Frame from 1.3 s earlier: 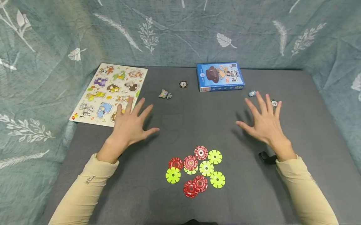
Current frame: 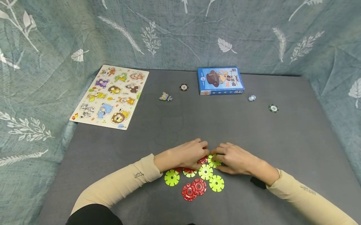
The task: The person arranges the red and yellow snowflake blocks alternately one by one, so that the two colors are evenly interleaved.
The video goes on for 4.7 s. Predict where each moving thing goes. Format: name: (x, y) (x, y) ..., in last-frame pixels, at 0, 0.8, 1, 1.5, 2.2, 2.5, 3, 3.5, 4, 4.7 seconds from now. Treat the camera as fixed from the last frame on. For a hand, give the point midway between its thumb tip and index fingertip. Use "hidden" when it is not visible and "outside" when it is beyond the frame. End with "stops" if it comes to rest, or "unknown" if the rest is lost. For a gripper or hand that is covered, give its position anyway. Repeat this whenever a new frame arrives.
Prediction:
red snowflake block: (202, 159) (177, 132) (167, 127) (158, 125) stops
yellow snowflake block: (214, 161) (214, 161) (214, 162) (215, 162) (199, 133) (185, 124) (172, 123) stops
left hand: (197, 158) (171, 134) (161, 128) (154, 126) stops
right hand: (206, 163) (205, 161) (205, 161) (205, 161) (190, 134) (175, 125) (163, 123) (160, 123) (159, 124) (166, 124)

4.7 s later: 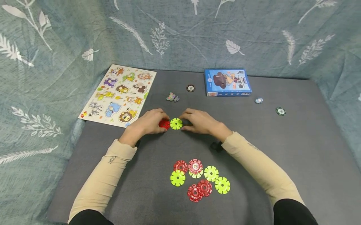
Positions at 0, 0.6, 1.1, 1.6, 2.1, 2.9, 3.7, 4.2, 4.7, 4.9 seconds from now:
red snowflake block: (195, 166) (195, 166) (195, 166) (196, 168) (197, 168) (190, 126) stops
left hand: (162, 124) (173, 124) (173, 125) (173, 125) (173, 125) (172, 125) (172, 125) (178, 124) (183, 126) (184, 125)
right hand: (173, 124) (187, 130) (188, 152) (187, 170) (187, 165) (181, 125) (180, 124) (185, 124) (194, 134) (201, 149)

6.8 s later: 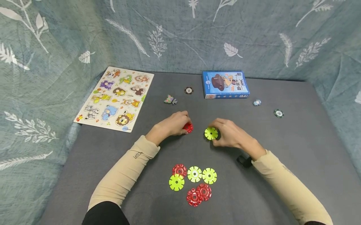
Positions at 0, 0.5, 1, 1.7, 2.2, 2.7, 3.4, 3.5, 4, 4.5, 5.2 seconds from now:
yellow snowflake block: (211, 133) (201, 127) stops
red snowflake block: (204, 192) (204, 192) (204, 192) (204, 192) (204, 192) (204, 192) (204, 194) (204, 194) (209, 178) (216, 145) (213, 128)
right hand: (203, 134) (193, 127) (191, 127) (193, 131) (196, 148) (196, 174) (197, 195) (196, 194) (199, 177) (207, 145) (203, 128)

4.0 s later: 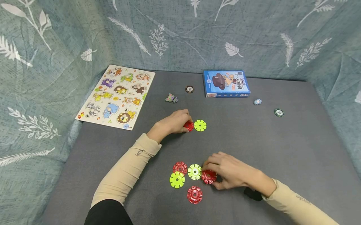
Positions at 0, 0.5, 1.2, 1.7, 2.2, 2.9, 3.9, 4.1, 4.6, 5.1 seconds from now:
red snowflake block: (209, 176) (216, 144) (214, 126) stops
yellow snowflake block: (209, 174) (209, 174) (209, 174) (209, 174) (209, 174) (209, 174) (210, 174) (213, 170) (227, 139) (225, 126)
right hand: (200, 175) (208, 143) (204, 127) (203, 127) (202, 128) (203, 138) (200, 174) (204, 170) (216, 140) (215, 126)

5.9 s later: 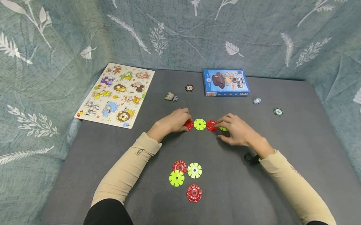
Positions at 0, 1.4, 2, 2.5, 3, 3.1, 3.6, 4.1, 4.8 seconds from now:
red snowflake block: (194, 193) (193, 198) (209, 168) (238, 132) (238, 125) stops
right hand: (208, 131) (187, 196) (201, 167) (228, 133) (228, 125) (228, 125) (227, 126) (225, 128) (192, 165)

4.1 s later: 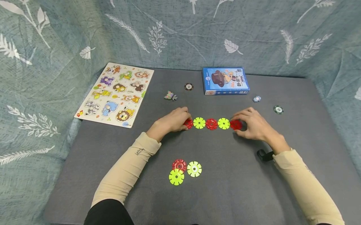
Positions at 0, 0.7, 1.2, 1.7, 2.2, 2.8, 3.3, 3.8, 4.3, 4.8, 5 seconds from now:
yellow snowflake block: (194, 169) (194, 169) (194, 172) (200, 166) (231, 140) (250, 125) stops
right hand: (224, 126) (191, 164) (185, 173) (192, 164) (221, 139) (239, 124) (238, 123) (235, 123) (215, 134) (194, 152) (188, 158)

